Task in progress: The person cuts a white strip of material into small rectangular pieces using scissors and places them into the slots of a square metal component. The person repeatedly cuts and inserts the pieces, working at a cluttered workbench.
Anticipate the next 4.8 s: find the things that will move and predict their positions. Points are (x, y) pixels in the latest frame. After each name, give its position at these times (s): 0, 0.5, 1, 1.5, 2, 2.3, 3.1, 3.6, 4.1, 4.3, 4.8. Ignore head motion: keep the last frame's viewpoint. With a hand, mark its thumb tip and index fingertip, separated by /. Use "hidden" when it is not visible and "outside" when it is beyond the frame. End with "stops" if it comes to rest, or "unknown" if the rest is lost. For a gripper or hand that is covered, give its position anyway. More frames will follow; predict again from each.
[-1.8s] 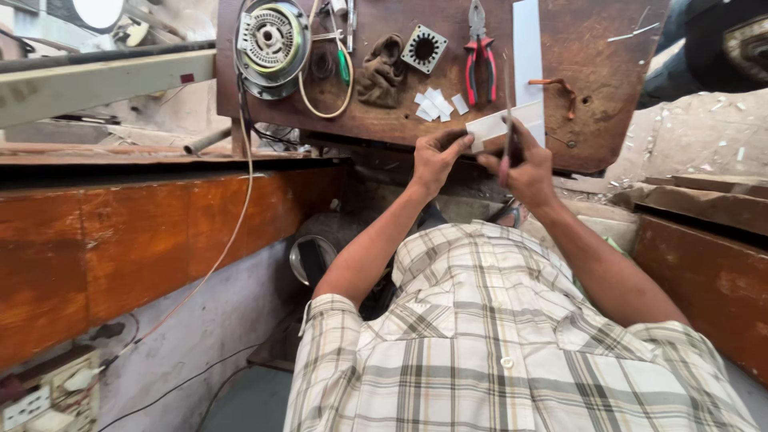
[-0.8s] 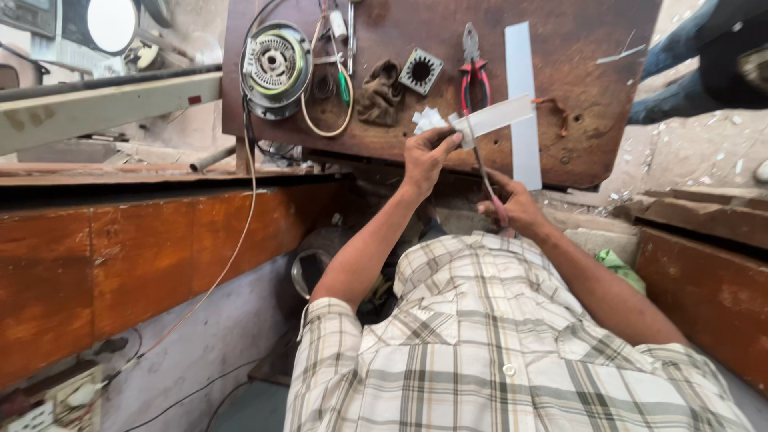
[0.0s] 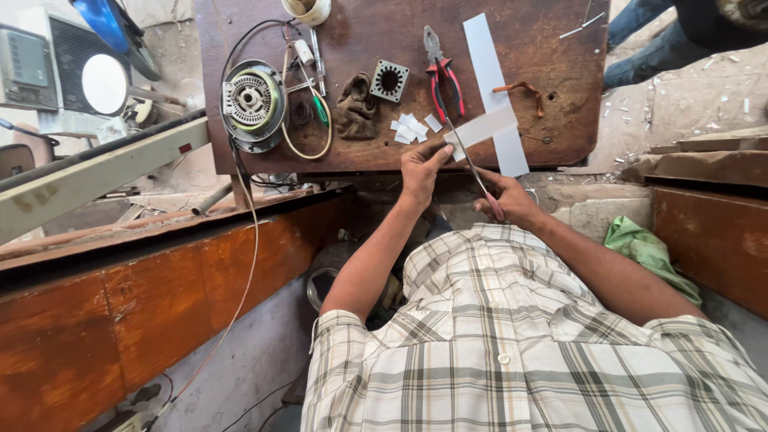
scissors with reddish handles: (479, 178) (502, 144) (522, 139) (487, 137) (480, 137) (476, 137) (471, 194) (484, 175) (479, 172) (477, 174) (472, 176)
shorter white strip: (484, 127) (492, 126) (495, 129) (451, 132) (459, 147) (462, 151) (447, 110) (467, 111) (470, 114) (470, 116) (468, 121)
small white rectangular piece: hidden (478, 170) (497, 163) (467, 161) (443, 134) stops
left hand: (449, 150)/(451, 144) (462, 163)/(460, 160) (475, 137)/(471, 125) (444, 149)/(442, 146) (447, 164)/(450, 157) (450, 165)/(452, 156) (418, 130)/(418, 125) (438, 133)/(439, 127) (442, 135)/(443, 128) (441, 138)/(443, 130) (440, 142)/(441, 135)
right hand: (474, 208)/(468, 170) (483, 176)/(491, 146) (498, 171)/(511, 135) (472, 169)/(483, 128) (463, 165)/(473, 123) (460, 168)/(470, 125) (457, 215)/(461, 174) (472, 208)/(472, 171) (472, 205)/(471, 164) (471, 206)/(469, 167) (468, 211)/(464, 172)

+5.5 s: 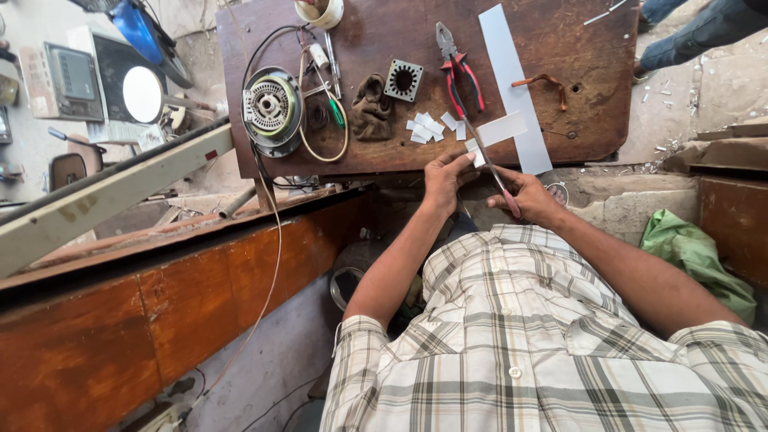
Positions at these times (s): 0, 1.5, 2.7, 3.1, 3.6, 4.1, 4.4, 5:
scissors with reddish handles: (492, 170) (499, 137) (495, 182) (495, 182) (531, 109) (500, 95) stops
shorter white strip: (499, 130) (482, 145) (481, 131) (490, 144) (512, 134) stops
small white rectangular piece: hidden hidden (469, 151) (475, 162) (440, 125) (457, 162) (436, 152) hidden
left hand: (471, 158)/(473, 155) (474, 162)/(476, 154) (459, 148)/(461, 141) (467, 158)/(470, 151) (445, 131)/(439, 133) (453, 158)/(454, 151) (430, 158)/(436, 146) (436, 127)/(432, 121)
right hand: (489, 203)/(486, 165) (483, 169)/(490, 124) (490, 218)/(486, 176) (490, 213)/(484, 173) (527, 148)/(536, 116) (460, 167)/(458, 142) (436, 158)/(435, 151) (444, 134)/(448, 133)

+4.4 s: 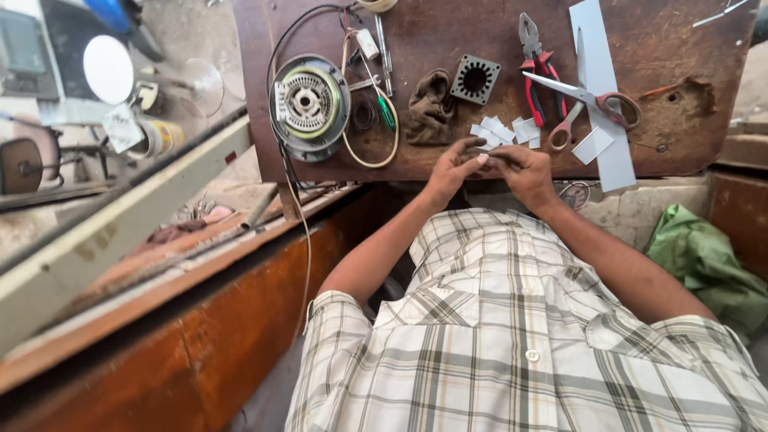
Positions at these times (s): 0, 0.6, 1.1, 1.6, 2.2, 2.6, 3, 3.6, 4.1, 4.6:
square slotted metal stator core: (475, 79) (475, 79) (485, 103) (499, 135) (495, 144) (487, 144) (482, 149) (483, 153) (508, 172) (501, 184)
small white rectangular piece: (490, 157) hidden hidden (511, 158) (509, 159) (503, 164) (497, 167) (494, 168) hidden hidden
left hand: (481, 163)/(485, 148) (491, 129)/(483, 121) (482, 108)/(479, 81) (478, 124)/(510, 116) (478, 145)/(507, 107) (467, 144)/(497, 106) (463, 148)/(492, 111) (457, 149)/(496, 117) (489, 181)/(495, 132) (486, 175)/(479, 159)
right hand: (492, 166)/(491, 157) (501, 139)/(504, 137) (530, 152)/(542, 148) (513, 171)/(522, 171) (504, 167)/(517, 165) (500, 179)/(507, 168) (498, 179)/(508, 162) (498, 174)/(501, 163) (505, 163)/(520, 129) (502, 173)/(524, 143)

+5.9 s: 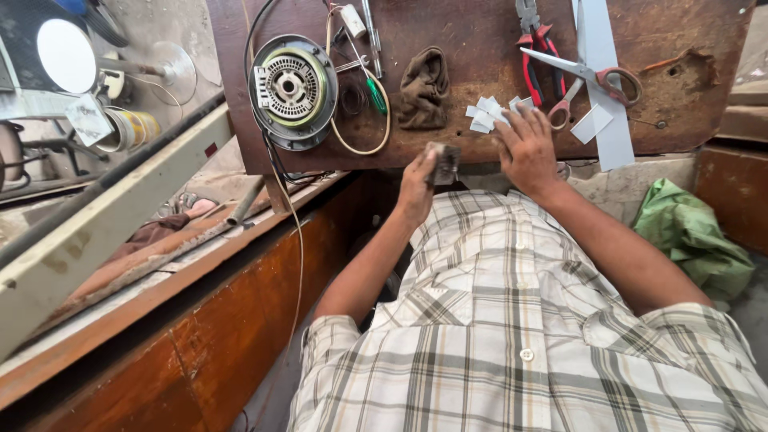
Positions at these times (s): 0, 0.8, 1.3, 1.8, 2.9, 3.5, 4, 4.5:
square slotted metal stator core: (443, 163) (454, 132) hidden hidden (448, 127) (449, 128) (445, 127) (456, 117)
small white rectangular piece: hidden (521, 91) (510, 111) (509, 114) hidden hidden hidden hidden
left hand: (436, 147)/(450, 144) (461, 125)/(449, 119) (500, 105)/(503, 96) (507, 122)/(495, 101) (437, 127)/(437, 107) (440, 132)/(438, 109) (447, 127)/(435, 110) (458, 125)/(446, 105)
right hand: (493, 140)/(497, 117) (520, 86)/(523, 70) (511, 119)/(520, 95) (517, 122)/(522, 116) (463, 145)/(466, 138) (466, 146)/(463, 137) (484, 101)/(489, 89) (494, 77)/(495, 71)

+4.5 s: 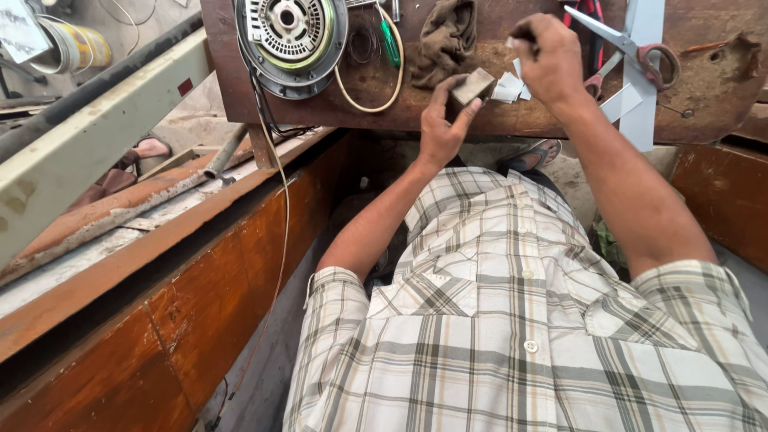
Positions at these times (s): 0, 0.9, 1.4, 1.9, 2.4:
small white rectangular piece: (511, 42) (484, 94) (481, 99) hidden hidden
right hand: (518, 48)/(520, 40) (485, 111)/(486, 104) (484, 115)/(486, 102) (486, 109)/(486, 99) (522, 60)/(530, 52)

